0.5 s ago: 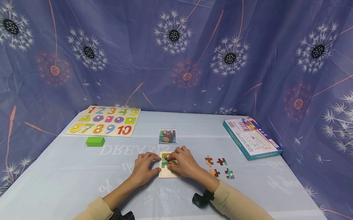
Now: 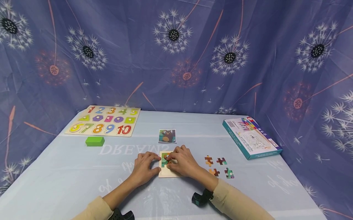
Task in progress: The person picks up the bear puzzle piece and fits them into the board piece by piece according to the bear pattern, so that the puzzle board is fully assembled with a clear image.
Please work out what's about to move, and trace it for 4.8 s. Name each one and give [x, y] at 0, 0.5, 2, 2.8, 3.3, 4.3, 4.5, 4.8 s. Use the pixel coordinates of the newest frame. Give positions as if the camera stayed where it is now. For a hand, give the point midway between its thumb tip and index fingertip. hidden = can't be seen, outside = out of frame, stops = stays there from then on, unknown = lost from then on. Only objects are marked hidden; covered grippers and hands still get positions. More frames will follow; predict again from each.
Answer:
right hand: [166, 165] [166, 165] [179, 160] [202, 159] [211, 162] [213, 163] [212, 162] [207, 161]

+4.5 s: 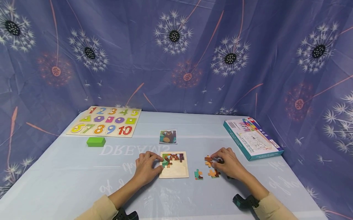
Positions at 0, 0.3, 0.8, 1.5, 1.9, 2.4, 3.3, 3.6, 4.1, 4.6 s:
brown bear chest jigsaw piece: [209, 161] [204, 160] [192, 158] [176, 160] [173, 163] stops
right hand: [212, 163] [207, 162] [195, 161] [179, 162] [177, 164] stops

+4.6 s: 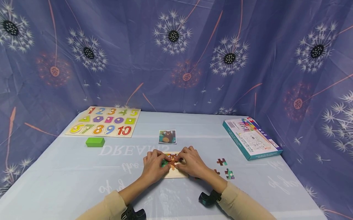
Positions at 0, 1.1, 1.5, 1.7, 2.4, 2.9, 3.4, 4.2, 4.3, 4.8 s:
dark brown and teal jigsaw piece: [222, 161] [222, 161] [222, 161] [222, 161] [222, 162] [222, 162] [222, 161] [204, 160] [200, 161] [188, 162]
right hand: [175, 166] [199, 157] [215, 158] [219, 159] [226, 162] [226, 163] [226, 164] [207, 163] [204, 163] [191, 164]

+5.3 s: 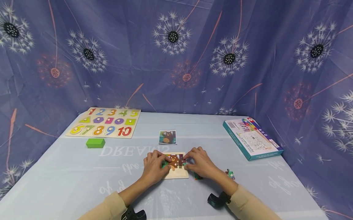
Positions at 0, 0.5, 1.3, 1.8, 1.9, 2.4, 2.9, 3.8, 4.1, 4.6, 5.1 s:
left hand: [170, 166] [170, 166] [175, 165] [178, 166] [178, 166] [178, 166] [169, 165] [160, 173] stops
right hand: [185, 165] [183, 166] [183, 166] [183, 166] [183, 166] [183, 166] [184, 166] [183, 166] [186, 166] [195, 171] [200, 178]

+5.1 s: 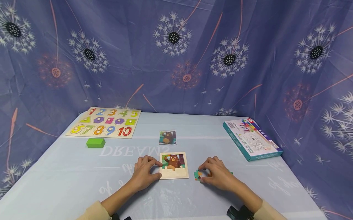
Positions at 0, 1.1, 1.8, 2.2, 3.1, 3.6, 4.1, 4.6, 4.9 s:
teal and orange corner jigsaw piece: [198, 175] [197, 175] [184, 169] [175, 169] [166, 170] stops
right hand: [200, 178] [200, 179] [186, 173] [177, 173] [168, 174] stops

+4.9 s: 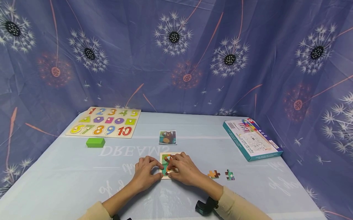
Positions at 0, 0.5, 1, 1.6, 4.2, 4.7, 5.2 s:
orange and brown bear belly jigsaw piece: [214, 174] [214, 174] [214, 174] [214, 174] [211, 173] [199, 169] [184, 169]
right hand: [168, 175] [168, 175] [168, 175] [170, 173] [215, 176] [203, 172] [188, 172]

